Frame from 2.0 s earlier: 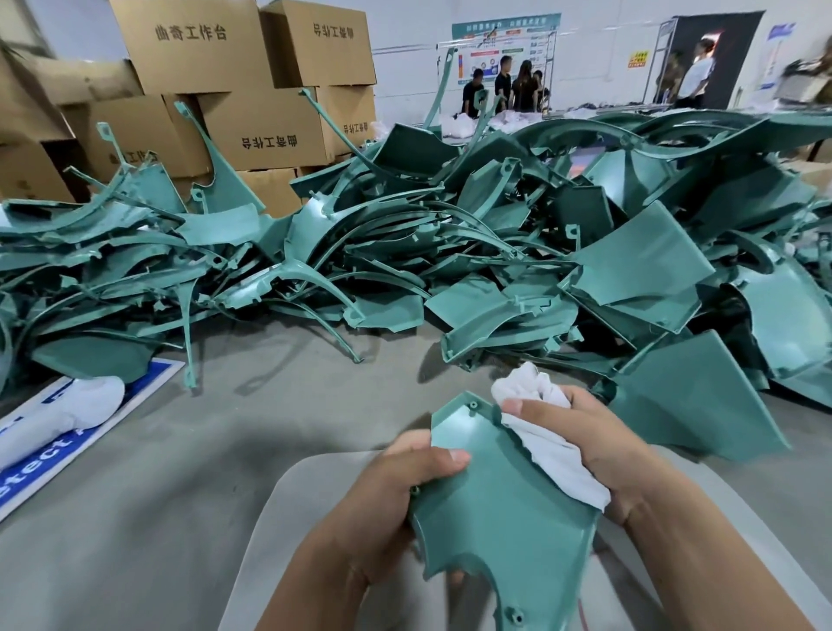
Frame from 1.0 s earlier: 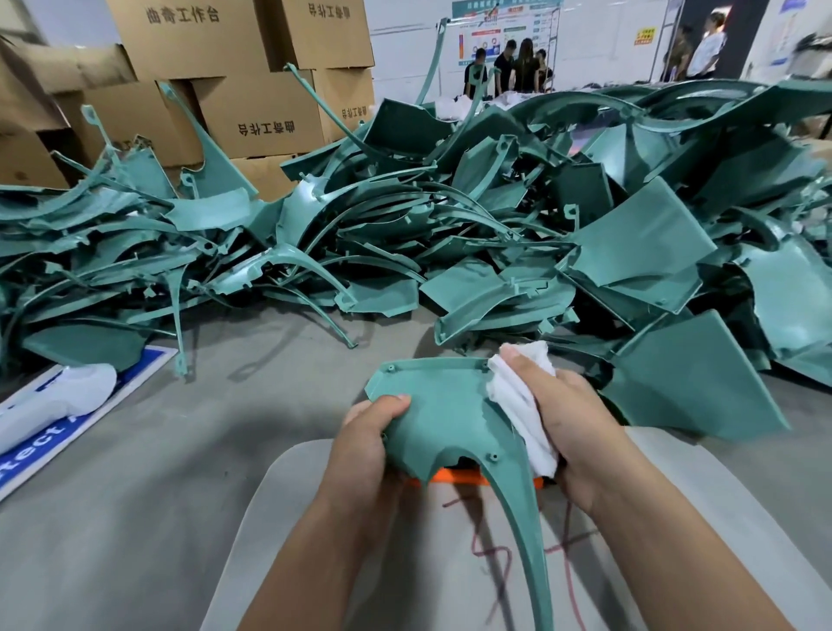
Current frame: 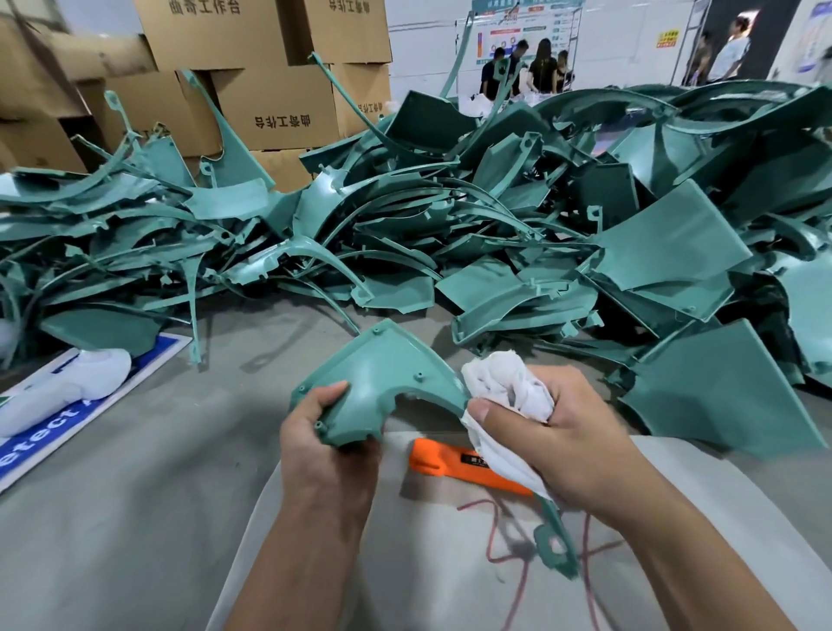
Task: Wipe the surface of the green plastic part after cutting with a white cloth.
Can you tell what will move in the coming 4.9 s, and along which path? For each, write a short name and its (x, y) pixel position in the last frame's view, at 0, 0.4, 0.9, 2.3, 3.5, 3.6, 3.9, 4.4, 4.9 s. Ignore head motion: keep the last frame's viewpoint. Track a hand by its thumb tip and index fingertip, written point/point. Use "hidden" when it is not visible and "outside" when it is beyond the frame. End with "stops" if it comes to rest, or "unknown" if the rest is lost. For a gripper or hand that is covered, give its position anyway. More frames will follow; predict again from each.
green plastic part: (374, 375) (310, 368) (393, 355) (410, 337) (433, 348) (427, 345) (402, 339) (393, 358) (350, 371)
white cloth: (507, 401) (518, 395) (473, 402) (565, 366) (528, 391) (517, 394) (469, 402) (533, 381) (587, 442)
left hand: (353, 385)/(354, 376) (285, 393)/(283, 383) (383, 370)/(414, 359) (389, 374)/(394, 386) (396, 365)/(411, 365) (391, 368)/(404, 369) (371, 387)/(389, 382) (329, 382)/(369, 386) (317, 431)/(322, 402)
right hand: (475, 407)/(520, 429) (482, 399)/(508, 423) (477, 377)/(457, 367) (589, 326)/(549, 344) (518, 345)/(484, 367) (507, 348)/(476, 383) (432, 390)/(433, 408) (515, 364)/(538, 366) (581, 440)/(625, 366)

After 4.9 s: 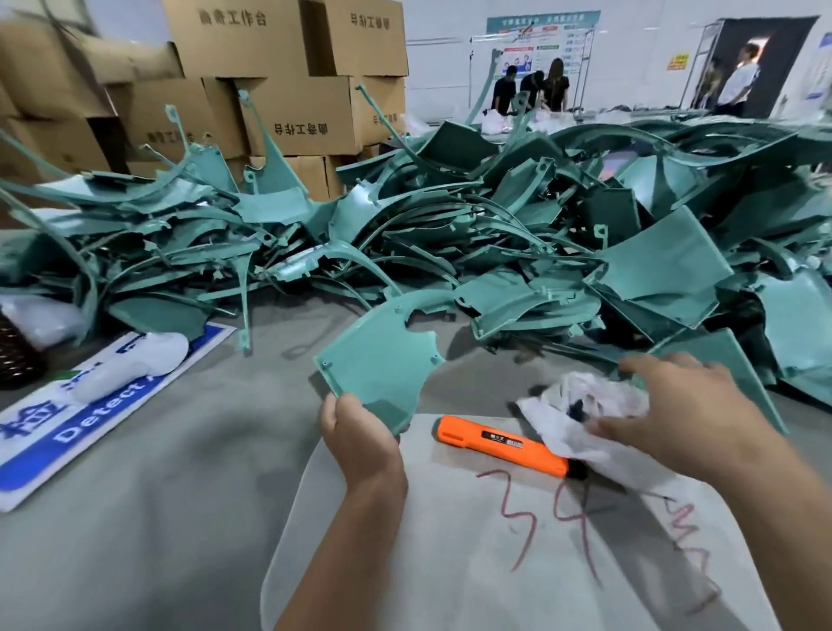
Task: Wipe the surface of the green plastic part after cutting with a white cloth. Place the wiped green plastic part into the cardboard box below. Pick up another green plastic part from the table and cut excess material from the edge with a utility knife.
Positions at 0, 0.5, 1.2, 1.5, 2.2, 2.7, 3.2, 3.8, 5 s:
green plastic part: (382, 359) outside hidden hidden hidden hidden hidden hidden hidden
white cloth: (588, 423) hidden hidden hidden (666, 432) stops
orange utility knife: (504, 445) hidden hidden hidden (478, 439) (534, 368) (546, 366) (609, 365) (556, 386)
green plastic part: (517, 310) (517, 310) (517, 310) (517, 310) (517, 310) (517, 310) (512, 314) (515, 320) (396, 303)
left hand: (357, 407)/(358, 384) outside unknown
right hand: (583, 422)/(622, 363) (156, 326)/(136, 363) unknown

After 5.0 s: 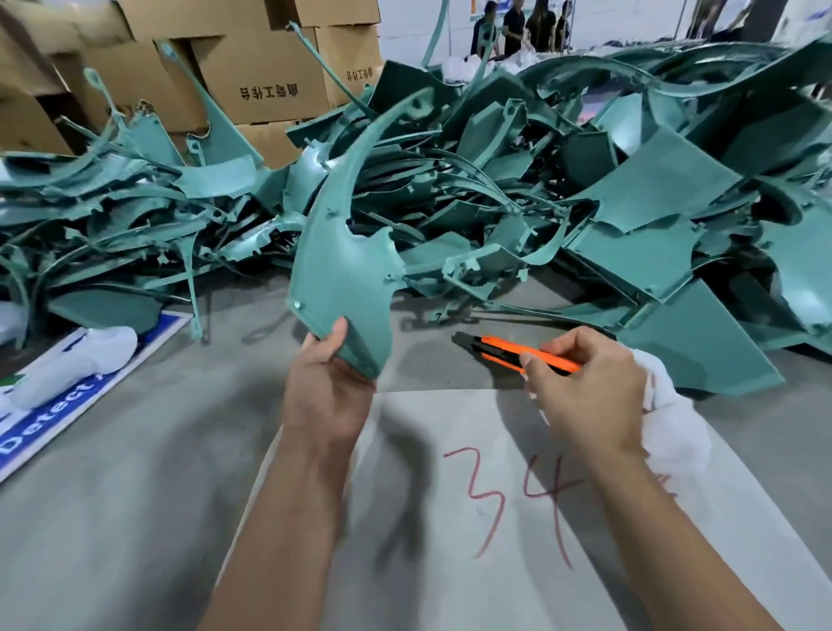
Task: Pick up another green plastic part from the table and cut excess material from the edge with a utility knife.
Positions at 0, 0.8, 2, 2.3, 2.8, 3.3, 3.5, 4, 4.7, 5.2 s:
orange utility knife: (526, 356) (441, 380) (528, 323) (495, 351) (477, 363) (483, 359) (482, 358) (498, 344) (514, 341) (497, 348)
green plastic part: (343, 280) (330, 313) (386, 308) (392, 307) (410, 322) (416, 329) (415, 327) (411, 326) (415, 315) (428, 337)
left hand: (358, 327)/(353, 303) (326, 338)/(331, 330) (376, 342)/(386, 334) (378, 331)/(396, 334) (397, 342)/(423, 346) (401, 362)/(438, 347) (400, 362)/(435, 348) (399, 368)/(434, 353) (401, 376)/(439, 350) (411, 378)/(451, 357)
right hand: (528, 355)/(543, 358) (436, 399)/(450, 403) (518, 340)/(524, 362) (483, 353)/(499, 384) (468, 366)/(476, 396) (472, 358)/(491, 391) (474, 359)/(491, 389) (491, 346)/(508, 378) (509, 339)/(518, 368) (493, 352)/(498, 385)

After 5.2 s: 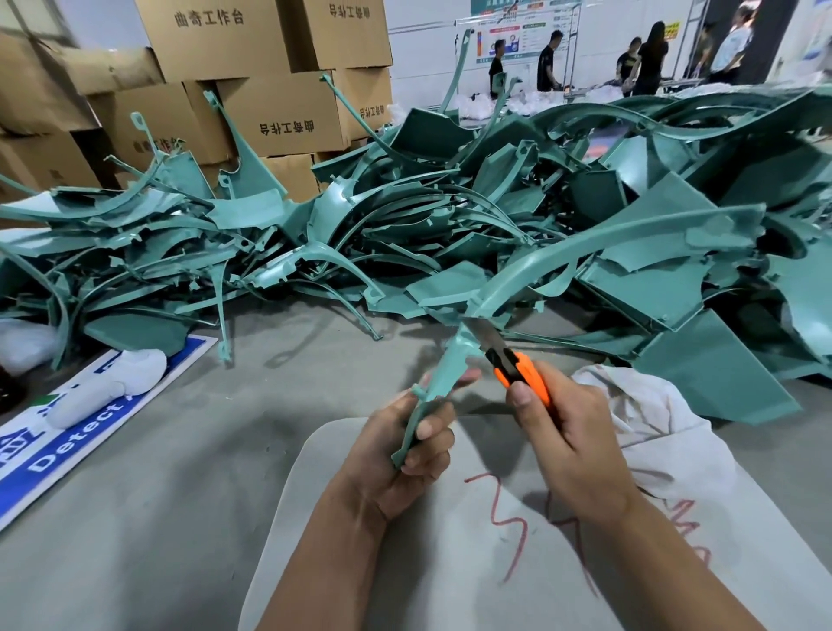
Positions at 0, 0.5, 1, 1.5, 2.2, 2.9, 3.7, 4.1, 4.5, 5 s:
orange utility knife: (520, 373) (510, 380) (529, 374) (546, 365) (558, 365) (626, 336) (631, 336) (670, 321) (562, 385) (589, 365)
green plastic part: (452, 362) (448, 387) (448, 391) (450, 391) (450, 397) (432, 403) (413, 397) (408, 366) (491, 363) (469, 388)
left hand: (434, 402)/(473, 382) (459, 406)/(475, 396) (468, 429)/(476, 419) (478, 435)/(512, 422) (469, 438)/(511, 433) (414, 445)/(463, 439) (399, 434)/(449, 428) (394, 396)/(426, 381) (450, 375)/(459, 350) (427, 377)/(441, 356)
right hand: (517, 378)/(521, 410) (502, 383)/(513, 415) (523, 373)/(538, 396) (547, 368)/(548, 365) (548, 363)/(544, 370) (626, 337)/(623, 330) (637, 330)/(641, 328) (648, 323)/(634, 349) (592, 346)/(515, 345) (525, 373)/(533, 369)

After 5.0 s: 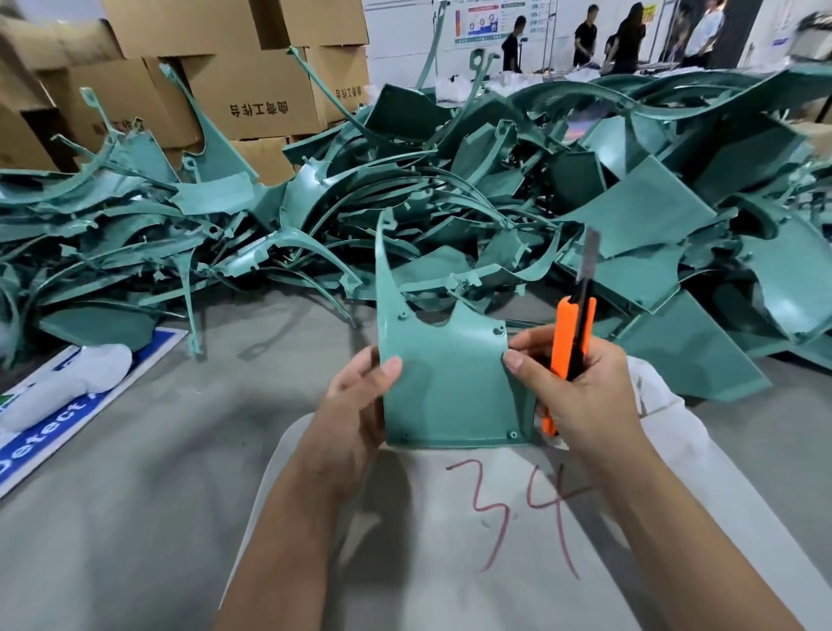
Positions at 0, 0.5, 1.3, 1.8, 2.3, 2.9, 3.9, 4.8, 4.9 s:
orange utility knife: (568, 349) (513, 359) (520, 372) (526, 355) (511, 376) (509, 394) (471, 426) (465, 380) (441, 406)
green plastic part: (449, 375) (438, 399) (405, 383) (418, 420) (393, 374) (364, 370) (370, 376) (363, 343) (353, 343)
left hand: (405, 365)/(420, 343) (421, 383)/(426, 352) (382, 374)/(404, 344) (404, 399)/(425, 356) (366, 368)/(378, 335) (336, 363)/(344, 334) (365, 372)/(377, 358) (344, 349)/(337, 341) (333, 348)/(325, 350)
right hand: (505, 359)/(513, 354) (513, 343)/(508, 392) (499, 356)/(518, 405) (509, 346)/(548, 399) (492, 366)/(522, 405) (481, 387)/(519, 412) (450, 411)/(467, 432) (455, 385)/(479, 403) (432, 414)/(456, 422)

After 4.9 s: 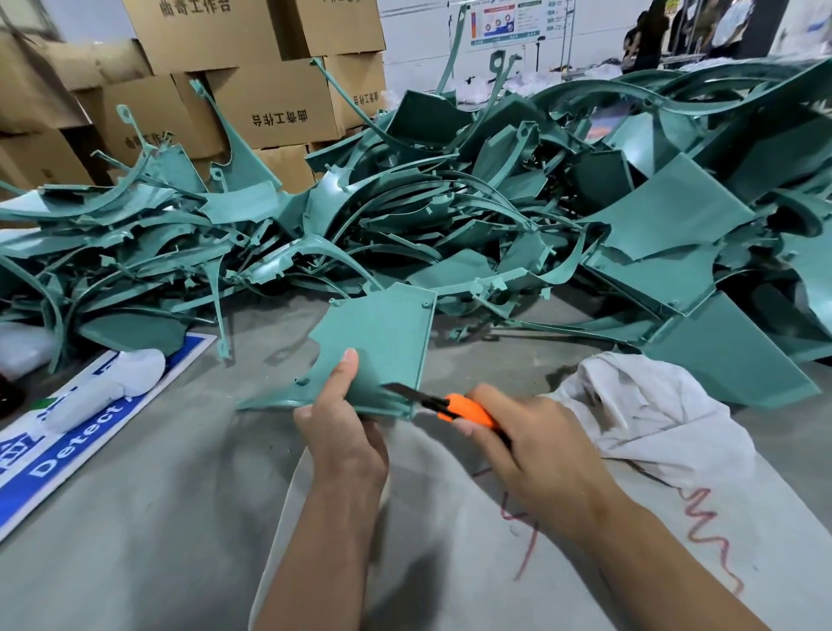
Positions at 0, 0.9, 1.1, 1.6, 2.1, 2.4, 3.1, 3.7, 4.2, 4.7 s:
orange utility knife: (468, 412) (475, 407) (519, 371) (494, 394) (473, 413) (519, 371) (561, 387) (622, 366) (574, 377) (570, 384)
green plastic part: (377, 349) (380, 353) (400, 351) (400, 349) (400, 344) (406, 342) (477, 312) (527, 322) (488, 306) (505, 353)
left hand: (358, 354)/(350, 355) (360, 356)/(349, 352) (372, 355)/(361, 346) (372, 355)/(382, 332) (372, 352)/(387, 338) (377, 357)/(384, 350) (466, 382)/(464, 328) (507, 459)/(551, 457) (559, 462)/(566, 479) (357, 331)/(441, 348)
right hand: (459, 421)/(483, 429) (464, 412)/(494, 428) (506, 371)/(531, 396) (483, 392)/(487, 398) (467, 412)/(469, 415) (510, 367)/(513, 386) (520, 361)/(529, 375) (594, 325)/(586, 330) (534, 342)/(522, 359) (528, 394)/(538, 392)

